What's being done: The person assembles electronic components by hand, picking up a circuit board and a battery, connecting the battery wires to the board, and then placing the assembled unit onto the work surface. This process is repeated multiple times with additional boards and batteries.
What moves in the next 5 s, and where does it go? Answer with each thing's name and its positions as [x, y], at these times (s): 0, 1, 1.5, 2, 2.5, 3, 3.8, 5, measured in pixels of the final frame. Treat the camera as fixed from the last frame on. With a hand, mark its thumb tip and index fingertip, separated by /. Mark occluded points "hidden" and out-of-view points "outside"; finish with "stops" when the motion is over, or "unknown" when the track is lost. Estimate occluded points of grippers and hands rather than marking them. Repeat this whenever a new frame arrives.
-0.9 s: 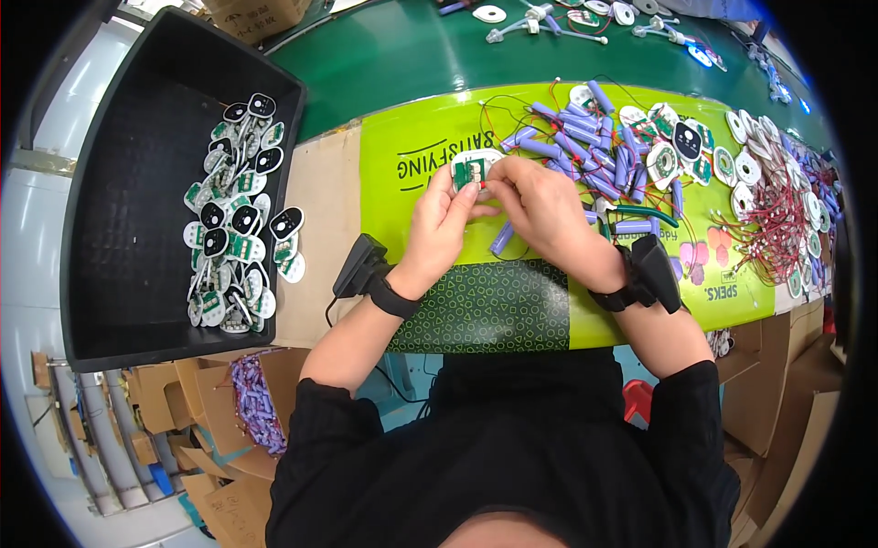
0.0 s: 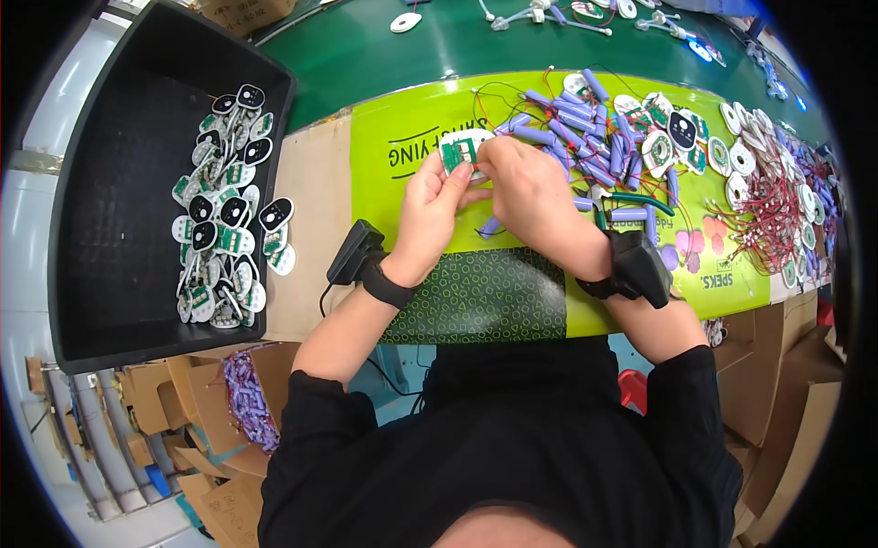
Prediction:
white oval housing with green circuit board: [465, 153] [355, 137] [412, 141] [415, 145] [444, 160] [433, 188] [436, 154] [436, 174]
purple cylindrical battery with wires: [490, 227] [379, 222] [426, 212] [426, 216] [423, 216] [432, 218] [448, 220] [449, 219]
white round disc with red wires: hidden hidden hidden hidden [518, 45] [476, 146] hidden [467, 133]
left hand: [466, 164]/[477, 145] [330, 140]/[350, 132] [390, 142]/[406, 141] [391, 145]/[408, 143] [418, 150]/[441, 141] [420, 161]/[430, 165] [436, 160]/[424, 124] [439, 166]/[438, 148]
right hand: [489, 168]/[489, 162] [700, 82]/[697, 87] [730, 186]/[737, 183] unknown

